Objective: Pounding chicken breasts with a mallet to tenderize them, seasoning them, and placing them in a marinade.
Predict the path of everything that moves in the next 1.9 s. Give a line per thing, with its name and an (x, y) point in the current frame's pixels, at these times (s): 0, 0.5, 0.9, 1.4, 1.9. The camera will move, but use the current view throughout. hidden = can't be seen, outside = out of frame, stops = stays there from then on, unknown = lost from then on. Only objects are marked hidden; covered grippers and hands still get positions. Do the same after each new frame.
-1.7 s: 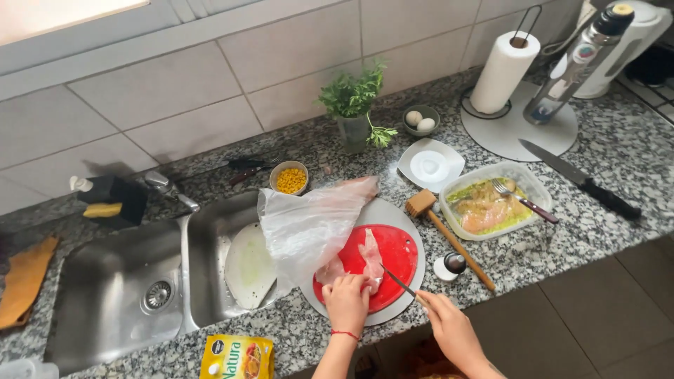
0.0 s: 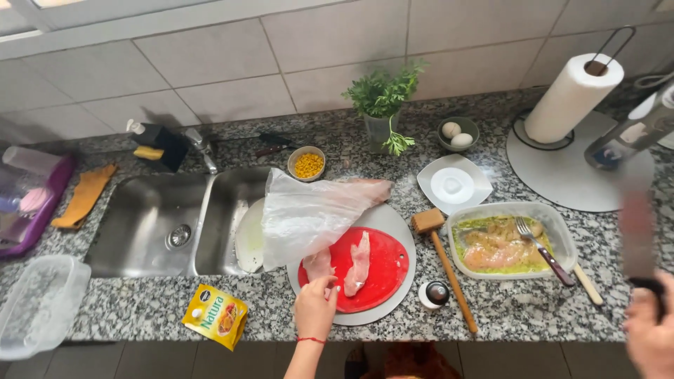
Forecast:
large knife with black handle: hidden (361, 299) (355, 298) (350, 283) (347, 282)

